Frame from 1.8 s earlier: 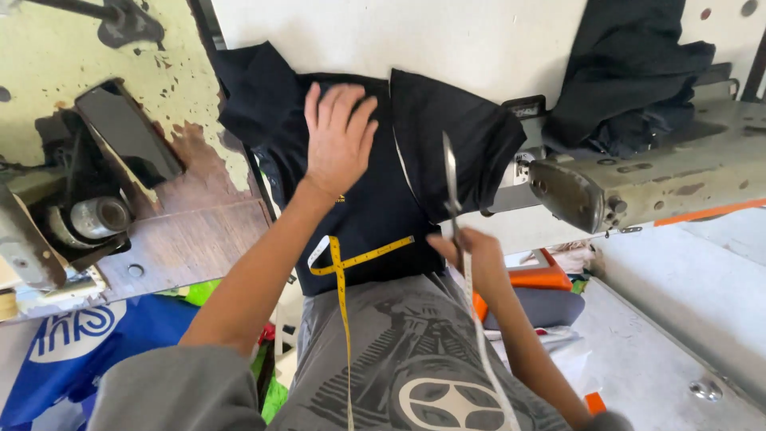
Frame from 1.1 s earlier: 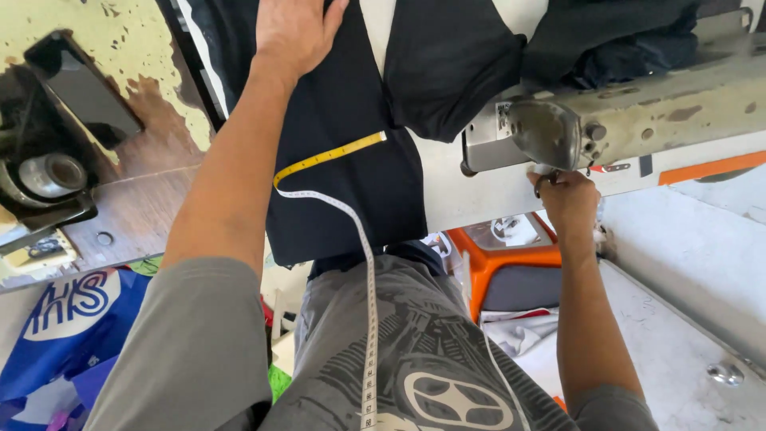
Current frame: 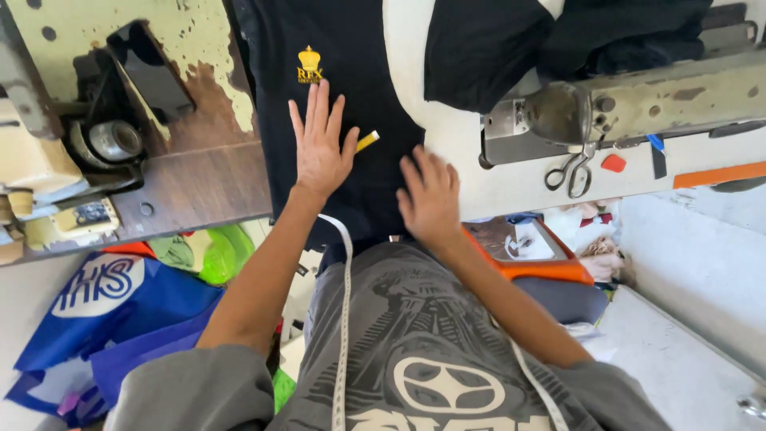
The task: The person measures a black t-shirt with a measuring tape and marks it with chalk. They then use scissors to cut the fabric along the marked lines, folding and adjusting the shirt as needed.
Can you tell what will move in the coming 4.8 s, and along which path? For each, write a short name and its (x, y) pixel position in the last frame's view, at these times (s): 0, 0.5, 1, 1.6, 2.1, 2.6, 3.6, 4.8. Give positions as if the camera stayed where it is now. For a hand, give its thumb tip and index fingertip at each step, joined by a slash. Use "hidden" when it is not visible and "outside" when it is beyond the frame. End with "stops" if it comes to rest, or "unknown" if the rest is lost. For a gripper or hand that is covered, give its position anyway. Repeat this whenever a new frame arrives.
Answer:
black t-shirt with yellow crown logo: (337, 108) (353, 102) (354, 114) (358, 131) (354, 97) (350, 75) (361, 78) (343, 102)
left hand: (356, 126)/(344, 97) (348, 59)/(327, 20) (315, 204)/(292, 194) (285, 188)/(288, 195) (357, 124)/(354, 101) (425, 71)/(404, 0) outside (351, 183)/(335, 148)
right hand: (399, 193)/(404, 160) (403, 141)/(407, 108) (407, 189)/(420, 157) (407, 199)/(420, 163) (394, 201)/(410, 165) (442, 52)/(461, 20) (386, 138)/(408, 104) (409, 208)/(416, 174)

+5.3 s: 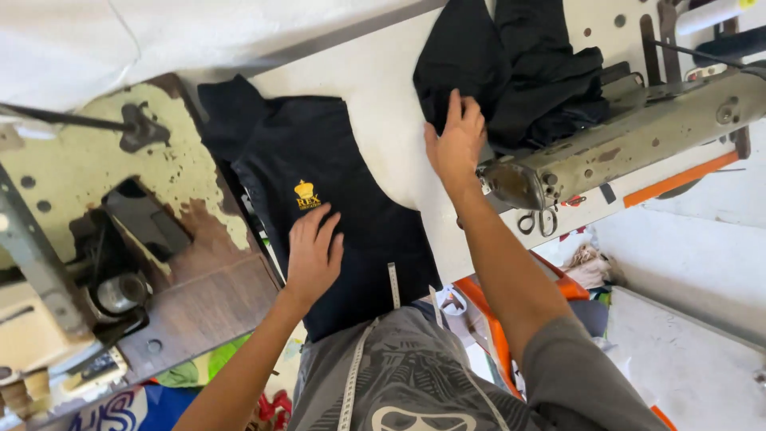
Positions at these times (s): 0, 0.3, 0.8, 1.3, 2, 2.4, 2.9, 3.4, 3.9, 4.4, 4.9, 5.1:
black t-shirt with yellow crown logo: (335, 210) (313, 227) stops
black sleeve piece: (461, 72) (434, 129) (421, 144) (408, 143) (429, 194) (440, 193) (435, 185) (435, 188) (441, 187) (434, 181) (429, 188) (429, 188)
yellow and white measuring tape: (371, 326) (371, 326) (371, 326) (371, 326) (371, 326) (371, 326) (371, 326) (371, 326) (371, 326) (371, 326) (383, 348) (410, 330)
left hand: (341, 235)/(340, 213) (401, 153)/(370, 138) (366, 173)/(350, 142) (355, 138)/(336, 111) (363, 222)/(347, 194) (425, 176)/(420, 132) (385, 176)/(378, 178) (381, 177)/(375, 182) (412, 170)/(421, 159) (435, 188)/(441, 153) (404, 349)/(396, 346) (397, 350)/(392, 347)
right hand: (428, 129)/(456, 93) (401, 197)/(407, 165) (442, 192)/(469, 166) (414, 192)/(421, 165) (415, 256)/(435, 224) (407, 253)/(427, 227) (420, 252)/(427, 229) (435, 255)/(435, 253) (425, 249)/(431, 230) (407, 241)/(425, 211) (393, 287)/(374, 298) (448, 245)/(427, 234)

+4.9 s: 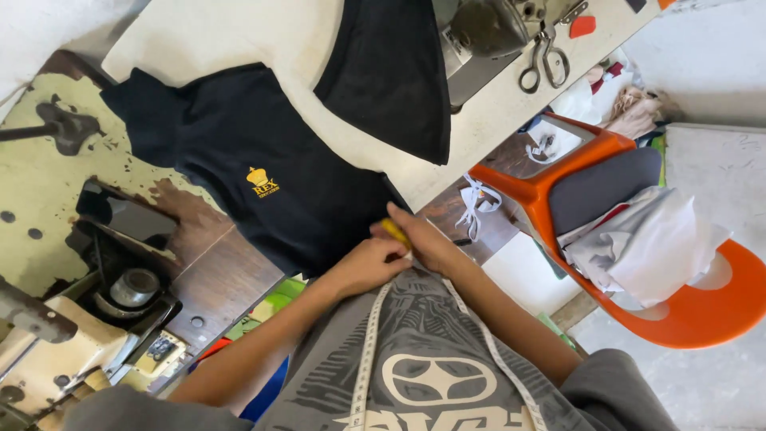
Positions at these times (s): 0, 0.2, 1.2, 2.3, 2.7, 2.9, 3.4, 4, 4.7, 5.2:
yellow and white measuring tape: (393, 269) (408, 244) (376, 206) (393, 206) (390, 195) (400, 201) (437, 209) (431, 198) (410, 211) (398, 212)
red tailor's chalk: (582, 26) (582, 26) (582, 26) (582, 26) (582, 26) (582, 26) (582, 26) (582, 26) (478, 144) (436, 149)
left hand: (416, 263)/(410, 263) (408, 267)/(405, 264) (321, 102)/(318, 93) (314, 97)/(314, 101) (370, 144)/(375, 132) (383, 160)/(389, 143) (411, 149)/(392, 143) (419, 147)/(392, 142) stops
right hand: (387, 205)/(375, 223) (422, 138)/(396, 134) (358, 118)/(353, 127) (386, 143)/(390, 162) (389, 145)/(390, 158) (395, 146)/(396, 155) (434, 163)/(435, 168) (566, 67)/(566, 51) (481, 149)/(480, 143) (436, 150)/(441, 150)

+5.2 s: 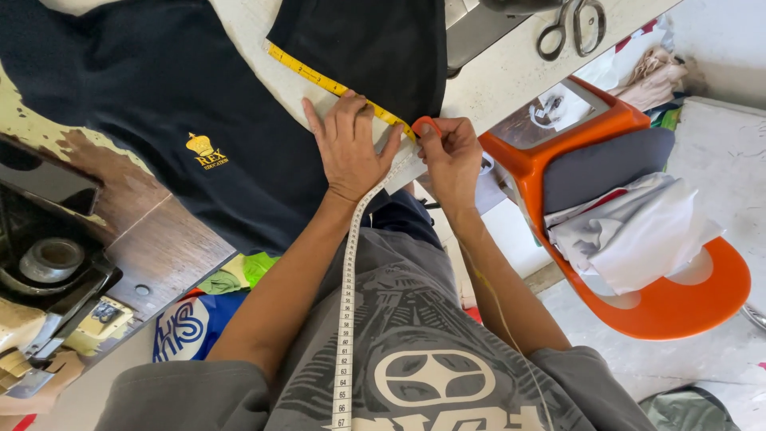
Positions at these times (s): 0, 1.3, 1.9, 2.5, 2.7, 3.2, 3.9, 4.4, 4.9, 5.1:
black sleeve piece: (369, 50) (369, 50) outside outside outside (311, 28) stops
metal tailor scissors: (572, 22) (572, 22) (572, 22) (572, 23) (572, 24) (572, 25) (472, 155) (411, 180) (402, 186) (395, 172)
yellow and white measuring tape: (373, 194) (386, 204) (343, 314) stops
red tailor's chalk: (424, 126) outside outside stops
left hand: (402, 120)/(372, 108) (414, 202)/(427, 186) (307, 38)/(282, 34) outside outside outside outside (354, 14)/outside (354, 31)/outside (352, 35)/outside
right hand: (424, 127)/(429, 127) outside (335, 45)/outside (306, 50)/outside (354, 65)/(351, 26) (565, 32)/outside (449, 192)/(458, 190) (392, 213)/(395, 208) (392, 224)/(387, 208) (387, 196)/(375, 186)

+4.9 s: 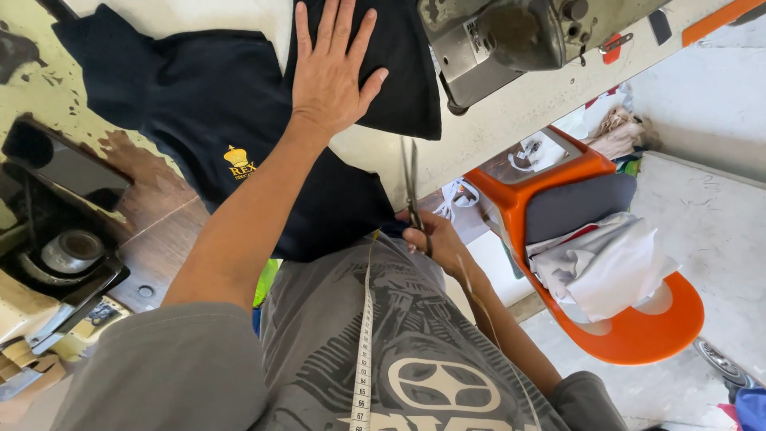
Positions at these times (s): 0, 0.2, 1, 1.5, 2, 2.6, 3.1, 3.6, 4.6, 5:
black sleeve piece: (373, 62) (373, 62) (373, 62) (373, 62) (373, 62) (357, 82) (349, 79) (351, 80) (351, 71) (345, 70)
metal tailor scissors: (412, 201) (408, 188) (418, 183) (418, 183) (420, 183) (419, 177) (422, 169) (424, 156) (417, 103) (417, 87)
left hand: (388, 67)/(374, 7) (386, 70)/(372, 10) (385, 73)/(368, 15) (384, 76)/(368, 17) (384, 78)/(367, 19) (387, 104)/(379, 49) (386, 111)/(382, 53) (386, 108)/(381, 53) (387, 76)/(381, 26) (387, 70)/(381, 23)
right hand: (405, 232)/(397, 220) (404, 207)/(388, 199) (399, 209)/(400, 200) (399, 208)/(402, 205) (398, 207)/(406, 214) (397, 204)/(407, 208) (397, 195)/(413, 200) (399, 188)/(417, 196) (391, 140)/(420, 146) (387, 124)/(412, 129)

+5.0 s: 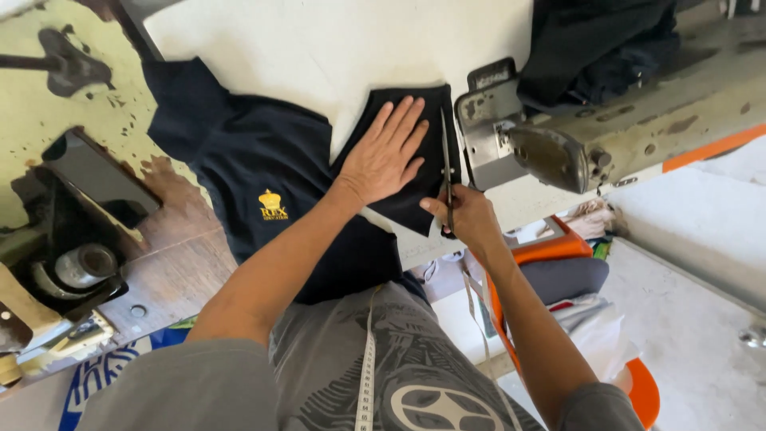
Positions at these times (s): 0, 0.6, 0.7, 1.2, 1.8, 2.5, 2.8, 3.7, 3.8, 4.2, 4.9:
black t-shirt with yellow crown logo: (287, 198) (287, 198) (287, 198) (287, 198) (287, 198) (301, 196) (303, 198) (303, 198) (302, 196) (307, 182) (312, 185)
black sleeve piece: (395, 156) (395, 156) (395, 156) (398, 157) (416, 107) (418, 118) (417, 137) (420, 126) (421, 124) (418, 120) (409, 124)
metal tailor scissors: (448, 174) (443, 154) (443, 142) (447, 143) (544, 222) (537, 198) stops
left hand: (426, 157)/(430, 120) (423, 156)/(427, 119) (423, 156)/(428, 119) (425, 160)/(429, 122) (400, 142)/(447, 152) (322, 147)/(322, 115) (319, 112)/(317, 90) (300, 91)/(302, 98) (306, 91)/(307, 98) (312, 64)/(310, 72) (344, 66)/(330, 56)
right hand: (418, 201)/(437, 207) (414, 183)/(435, 191) (411, 171)/(434, 180) (418, 159)/(429, 177) (517, 230)/(518, 258) (398, 154)/(396, 126) (379, 160)/(383, 132) (375, 149)/(379, 122) (375, 149)/(379, 121) (367, 146)/(372, 117) (347, 146)/(359, 117)

